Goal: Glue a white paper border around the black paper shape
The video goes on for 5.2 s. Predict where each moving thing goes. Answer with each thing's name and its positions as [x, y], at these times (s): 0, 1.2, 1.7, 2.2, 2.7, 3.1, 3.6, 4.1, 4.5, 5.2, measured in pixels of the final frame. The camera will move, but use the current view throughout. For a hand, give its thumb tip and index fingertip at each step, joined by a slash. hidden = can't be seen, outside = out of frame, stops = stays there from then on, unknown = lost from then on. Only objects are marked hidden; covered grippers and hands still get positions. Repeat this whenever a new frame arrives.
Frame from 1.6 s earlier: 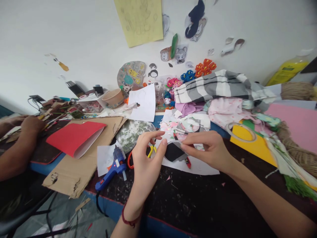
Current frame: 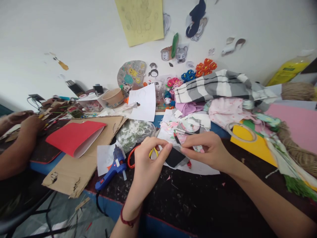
black paper shape with white border: [174, 157] [177, 163] [179, 136] [184, 122] [182, 126] [184, 125] [183, 124] [185, 123] [185, 122] [181, 124]
left hand: [169, 144]/[170, 149] [177, 147]/[177, 152] [178, 128]/[179, 134] [191, 122]/[186, 127] [186, 125]/[184, 129] [186, 125]/[186, 126] [185, 124]/[180, 129] [190, 130]/[185, 125] [187, 129]/[184, 124] [186, 129]/[185, 125]
right hand: [182, 150]/[183, 157] [181, 153]/[183, 161] [189, 134]/[190, 139] [196, 120]/[195, 122] [193, 122]/[192, 127] [198, 116]/[192, 122] [193, 122]/[192, 126] [188, 127]/[192, 136] [188, 130]/[191, 139] [196, 130]/[188, 129]

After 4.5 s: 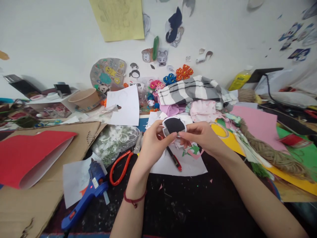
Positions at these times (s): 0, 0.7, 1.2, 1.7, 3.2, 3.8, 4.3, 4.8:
black paper shape with white border: [174, 126] [171, 128] [176, 132] [172, 118] [180, 131] stops
left hand: [177, 133]/[173, 127] [178, 133]/[174, 129] [173, 139]/[176, 135] [160, 121]/[162, 120] [171, 128]/[175, 123] [170, 129]/[175, 124] [171, 128]/[174, 132] [172, 129]/[173, 133]
right hand: [178, 133]/[181, 142] [186, 133]/[179, 133] [178, 134]/[176, 125] [171, 121]/[176, 115] [177, 126]/[178, 128] stops

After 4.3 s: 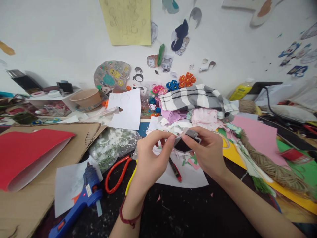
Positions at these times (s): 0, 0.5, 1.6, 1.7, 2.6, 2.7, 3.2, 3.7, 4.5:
black paper shape with white border: [184, 142] [184, 143] [190, 142] [188, 138] [185, 130] [185, 130] [191, 128] [192, 130] [171, 140]
left hand: [174, 137]/[177, 142] [175, 138]/[176, 142] [176, 144]/[177, 146] [174, 141]/[175, 143] [171, 138]/[173, 133] [173, 139]/[176, 136] [175, 141]/[179, 143] [178, 149]/[188, 145] [82, 208]/[77, 194]
right hand: [182, 135]/[183, 138] [181, 137]/[181, 138] [178, 141]/[181, 141] [176, 142]/[178, 137] [175, 143]/[177, 146] [176, 143]/[178, 145] [179, 140]/[181, 143] [178, 144]/[180, 144] [162, 155]/[166, 154]

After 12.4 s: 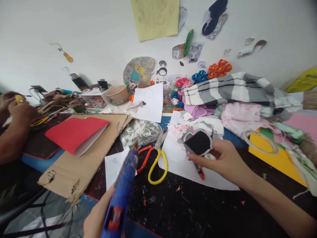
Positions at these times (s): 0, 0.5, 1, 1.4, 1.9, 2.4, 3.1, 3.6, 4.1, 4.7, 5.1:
black paper shape with white border: [198, 143] [195, 140] [196, 140] [195, 141] [196, 140] [197, 138] [197, 138] [222, 129] [217, 132] [213, 134] [213, 134]
blue hot glue gun: hidden [122, 188] [126, 168] [126, 180] [129, 160] [136, 152] [134, 156] [133, 161] stops
small white paper sheet: [115, 168] [115, 168] [117, 161] [119, 161] [121, 150] [125, 144] [124, 150] stops
right hand: [188, 157]/[195, 162] [187, 153]/[193, 159] [189, 153]/[194, 157] [188, 154]/[194, 159] [189, 153]/[194, 157] [189, 150]/[195, 155] [191, 150]/[195, 153] [206, 145]/[207, 144] [207, 147]/[207, 147] [201, 148]/[205, 151] [202, 149]/[205, 150]

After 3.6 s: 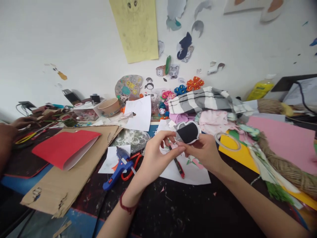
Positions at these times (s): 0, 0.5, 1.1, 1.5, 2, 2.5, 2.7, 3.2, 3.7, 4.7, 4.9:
black paper shape with white border: [188, 133] [185, 135] [183, 137] [183, 137] [181, 140] [179, 143] [179, 143] [179, 143] [179, 143] [178, 145] [177, 148]
left hand: [182, 146]/[177, 136] [178, 144]/[175, 144] [174, 141]/[172, 141] [172, 143]/[169, 139] [168, 144]/[163, 139] [165, 145]/[165, 142] [165, 147]/[165, 143] [165, 147]/[165, 144] [166, 145]/[163, 141] [171, 150]/[167, 152] [171, 150]/[168, 151]
right hand: [177, 146]/[180, 145] [178, 147]/[180, 148] [176, 149]/[180, 151] [176, 150]/[180, 151] [175, 155]/[181, 156] [175, 157]/[179, 158] [175, 157]/[180, 157] [175, 157]/[179, 158] [174, 156]/[178, 158] [172, 152]/[172, 149] [175, 146]/[175, 144]

